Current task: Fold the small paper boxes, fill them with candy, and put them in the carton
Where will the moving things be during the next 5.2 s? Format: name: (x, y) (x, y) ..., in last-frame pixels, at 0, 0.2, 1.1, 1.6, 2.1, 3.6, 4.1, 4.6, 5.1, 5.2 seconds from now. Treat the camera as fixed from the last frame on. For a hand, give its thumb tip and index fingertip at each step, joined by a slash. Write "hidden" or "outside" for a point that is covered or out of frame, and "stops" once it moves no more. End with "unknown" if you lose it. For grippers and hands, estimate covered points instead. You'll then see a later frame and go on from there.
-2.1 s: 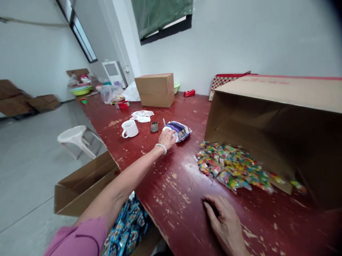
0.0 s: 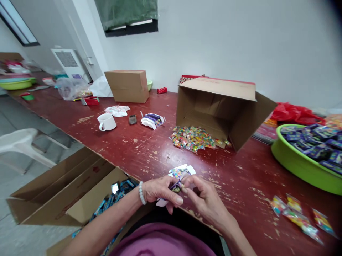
small purple printed paper box: (173, 191) (175, 186) (179, 189) (176, 197) (175, 196) (177, 198) (170, 197) (164, 195) (202, 200) (204, 201)
small clear candy packet: (294, 217) (294, 217) (294, 217) (294, 217) (294, 217) (294, 217) (294, 217) (286, 213) (275, 199) (242, 192)
left hand: (183, 206)/(185, 199) (187, 202)/(186, 195) (180, 182)/(180, 172) (181, 182)/(180, 181) (175, 173)/(186, 183) (182, 179)/(185, 184) unknown
right hand: (185, 190)/(185, 194) (182, 189)/(182, 180) (188, 177)/(185, 176) (184, 181)/(185, 181) (183, 182)/(182, 187) (184, 187)/(180, 185) (302, 209)/(302, 203) (290, 216)/(291, 212) (280, 199)/(278, 197) (249, 191)/(248, 190)

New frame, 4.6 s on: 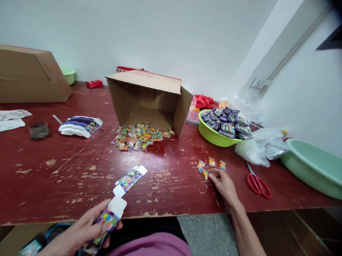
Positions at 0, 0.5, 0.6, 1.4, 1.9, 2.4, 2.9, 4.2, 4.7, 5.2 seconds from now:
small purple printed paper box: (105, 225) (150, 203) (153, 202) (146, 205) (144, 212) (140, 213) (139, 213) (241, 133) hidden hidden
small clear candy packet: (209, 174) (200, 171) (177, 179) (149, 196) hidden hidden hidden hidden hidden hidden
left hand: (111, 218)/(119, 201) (156, 210)/(159, 196) (159, 211)/(162, 194) (155, 209)/(156, 195) (146, 194)/(155, 195) (141, 190)/(147, 182) (139, 184)/(152, 182) (151, 189)/(149, 184) unknown
right hand: (212, 175)/(212, 171) (202, 169)/(203, 167) (183, 174)/(184, 173) (156, 190)/(156, 195) (157, 198)/(154, 202) (147, 201)/(144, 203) (147, 199)/(146, 202) (245, 131)/(248, 128) (213, 109)/(211, 107) (204, 113)/(206, 109)

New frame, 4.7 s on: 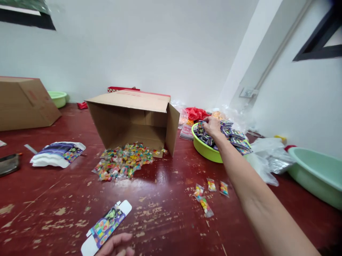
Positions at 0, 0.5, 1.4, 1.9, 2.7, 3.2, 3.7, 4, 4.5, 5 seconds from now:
small purple printed paper box: (107, 225) (107, 225) outside outside outside (120, 254) outside outside outside outside
right hand: (205, 124)/(203, 121) (196, 129)/(198, 124) (113, 251)/(108, 250) outside outside outside/(124, 232) outside outside/(118, 254) outside outside

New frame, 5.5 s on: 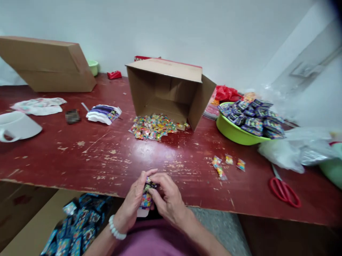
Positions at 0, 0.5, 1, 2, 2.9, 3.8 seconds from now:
small purple printed paper box: (146, 196) (149, 187) (153, 178) (154, 188) (150, 195) (151, 198)
small clear candy packet: (221, 172) (220, 172) (173, 181) (158, 177) hidden hidden
left hand: (149, 174)/(157, 172) (153, 179)/(149, 172) (150, 172)/(143, 168) (163, 192)/(164, 180) (152, 175)/(159, 173) (152, 175)/(161, 172)
right hand: (153, 188)/(149, 182) (222, 171)/(225, 176) (181, 179)/(181, 177) (175, 178)/(166, 172) (158, 180)/(159, 170) (155, 185)/(154, 187)

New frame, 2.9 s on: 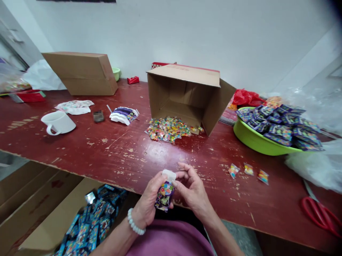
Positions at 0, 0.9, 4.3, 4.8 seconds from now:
small purple printed paper box: hidden hidden (125, 112) (118, 110)
left hand: (168, 175)/(173, 174) (168, 175)/(176, 173) (119, 110)/(118, 112) (115, 112)/(114, 114)
right hand: (174, 180)/(174, 170) (171, 185)/(170, 186) unknown

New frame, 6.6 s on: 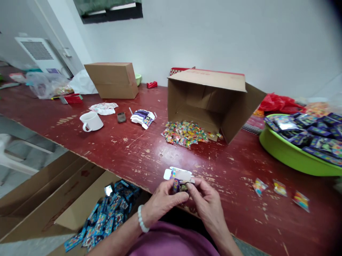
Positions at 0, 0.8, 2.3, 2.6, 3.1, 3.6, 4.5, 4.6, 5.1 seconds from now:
small purple printed paper box: (181, 188) (181, 200) (182, 198) (189, 197) (181, 203) (183, 187) (190, 192) (189, 191) (183, 195)
small clear candy packet: (259, 187) (259, 187) (259, 187) (259, 187) (259, 181) (215, 186) (195, 189) hidden hidden
left hand: (189, 196)/(189, 187) (185, 187)/(186, 186) (191, 190)/(189, 179) (198, 193)/(198, 183) (187, 195)/(188, 187) (183, 179)/(178, 171) (193, 208)/(199, 189) (195, 201)/(199, 187) (188, 177)/(188, 180)
right hand: (188, 185)/(186, 181) (188, 184)/(189, 177) (217, 179)/(213, 174) (197, 191)/(189, 183) (255, 179)/(252, 173) (218, 184)/(217, 178) (199, 189)/(195, 190) (201, 187)/(195, 185) (195, 188)/(192, 190)

